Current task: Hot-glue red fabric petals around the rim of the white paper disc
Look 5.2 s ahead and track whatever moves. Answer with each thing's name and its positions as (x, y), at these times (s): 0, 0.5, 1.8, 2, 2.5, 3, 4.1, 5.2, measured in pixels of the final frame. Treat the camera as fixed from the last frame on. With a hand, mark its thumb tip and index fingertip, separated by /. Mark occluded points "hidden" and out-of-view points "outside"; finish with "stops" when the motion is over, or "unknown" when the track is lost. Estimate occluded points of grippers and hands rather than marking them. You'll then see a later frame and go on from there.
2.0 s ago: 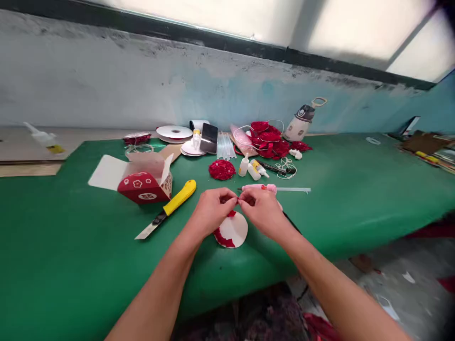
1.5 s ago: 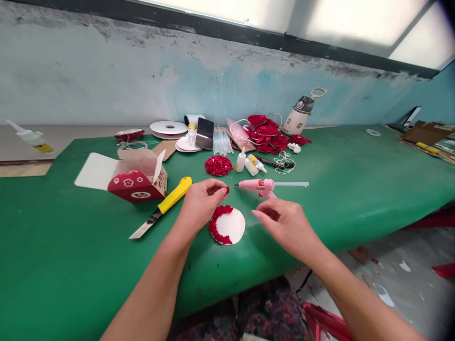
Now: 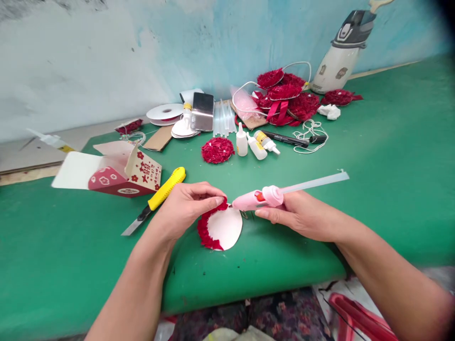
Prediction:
pink hot glue gun: (259, 199) (258, 200) (267, 195) (269, 195) (271, 195) (270, 194) (269, 195) (266, 203)
left hand: (227, 201)/(227, 202) (227, 202)/(226, 199) (222, 203)/(222, 203) (223, 203)/(222, 199) (225, 204)/(224, 199) (226, 204)/(224, 201) (227, 201)/(223, 201) (230, 211)/(229, 211)
right hand: (257, 212)/(257, 224) (256, 213)/(240, 207) (264, 205)/(281, 221) (265, 207)/(281, 220) (267, 205)/(281, 219) (267, 208)/(282, 221) (264, 209)/(277, 220) (274, 218)/(282, 230)

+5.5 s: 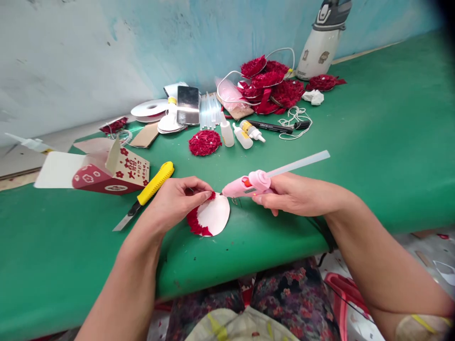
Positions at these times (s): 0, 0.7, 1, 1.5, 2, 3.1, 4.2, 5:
pink hot glue gun: (247, 185) (247, 185) (245, 186) (243, 188) (246, 189) (241, 191) (241, 193) (243, 188)
left hand: (216, 194)/(214, 196) (213, 195)/(214, 197) (214, 195)/(214, 197) (213, 196)/(215, 198) (213, 196)/(215, 198) (213, 196)/(215, 199) (208, 200)/(215, 196) (213, 199)/(218, 193)
right hand: (258, 201)/(262, 209) (259, 203)/(260, 209) (254, 203)/(263, 209) (253, 202)/(268, 209) (253, 204)/(262, 212) (249, 205)/(267, 213) (248, 206)/(249, 212) (248, 200)/(257, 208)

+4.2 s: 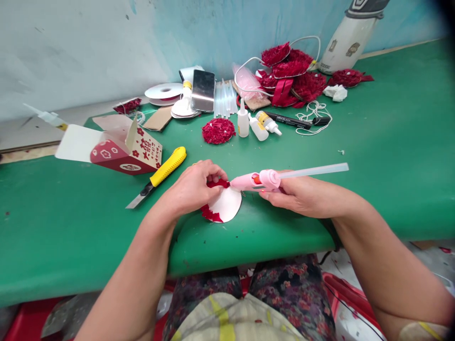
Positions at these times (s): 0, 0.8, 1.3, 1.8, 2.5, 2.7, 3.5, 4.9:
left hand: (220, 187)/(227, 184) (225, 187)/(229, 181) (226, 185)/(232, 184) (226, 184)/(232, 183) (225, 185)/(230, 184) (224, 185)/(231, 183) (224, 186)/(230, 182) (206, 151)/(211, 158)
right hand: (263, 195)/(263, 201) (262, 190)/(271, 198) (263, 190)/(276, 198) (264, 190)/(279, 195) (266, 193)/(271, 201) (262, 194)/(273, 200) (264, 198)/(279, 204) (265, 193)/(286, 204)

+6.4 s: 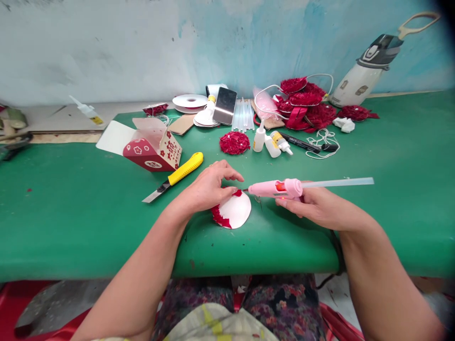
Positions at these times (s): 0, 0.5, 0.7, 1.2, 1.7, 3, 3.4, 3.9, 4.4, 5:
pink hot glue gun: (277, 189) (273, 193) (272, 193) (269, 195) (273, 196) (296, 165) (287, 166) (282, 165) stops
left hand: (235, 188)/(243, 183) (238, 193)/(244, 190) (236, 193)/(244, 191) (236, 192)/(244, 192) (236, 192)/(243, 192) (228, 159)/(230, 158) (221, 152)/(218, 158) (214, 150)/(211, 161) (229, 176)/(236, 177) outside
right hand: (279, 203)/(295, 214) (275, 205)/(290, 217) (273, 204)/(291, 217) (272, 205)/(287, 215) (275, 207)/(289, 214) (292, 173)/(284, 176) (276, 175)/(281, 181) (274, 174)/(279, 183) stops

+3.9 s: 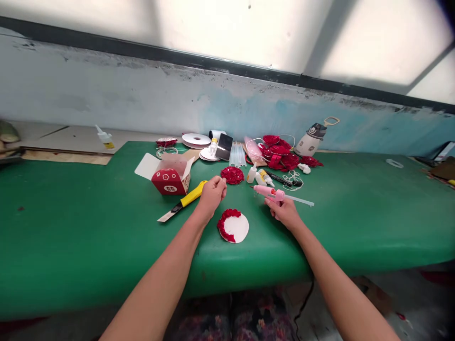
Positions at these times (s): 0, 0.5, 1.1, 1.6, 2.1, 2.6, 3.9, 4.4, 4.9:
open red floral cardboard box: (171, 177) (171, 177) (171, 177) (165, 184) (163, 184) (158, 187) stops
left hand: (227, 180)/(224, 188) (234, 200)/(239, 201) (99, 180)/(100, 186) (192, 161)/(191, 158) (183, 181)/(184, 175) (165, 179)/(167, 180) (238, 193)/(241, 195) (236, 188)/(232, 189) (244, 199)/(244, 197)
right hand: (265, 200)/(268, 207) (263, 198)/(268, 209) (265, 198)/(270, 208) (266, 198)/(265, 203) (267, 198)/(262, 196) (267, 197)/(262, 193) (265, 207)/(264, 208) stops

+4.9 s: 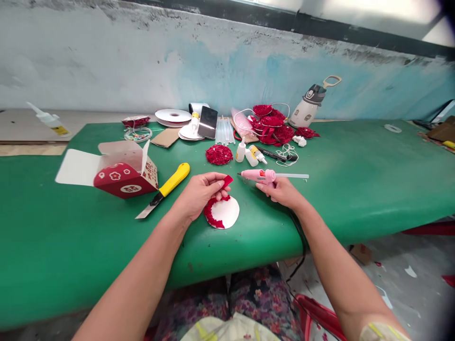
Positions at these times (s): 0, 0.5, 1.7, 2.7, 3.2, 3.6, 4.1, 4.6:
red fabric petal: (227, 181) (230, 187) hidden (225, 199) (232, 194) (230, 192) (232, 194) (222, 175)
left hand: (229, 182)/(230, 179) (233, 185)/(230, 186) (233, 183)/(229, 197) (231, 186)/(223, 201) (232, 187)/(234, 191) (229, 181)/(238, 184) (235, 192)/(235, 197) (222, 174)/(222, 175)
right hand: (258, 186)/(258, 190) (257, 189)/(261, 193) (232, 194)/(229, 192) (243, 191)/(240, 198) (235, 190)/(231, 205) (235, 192)/(239, 197) (235, 192)/(239, 198) (282, 190)/(284, 187)

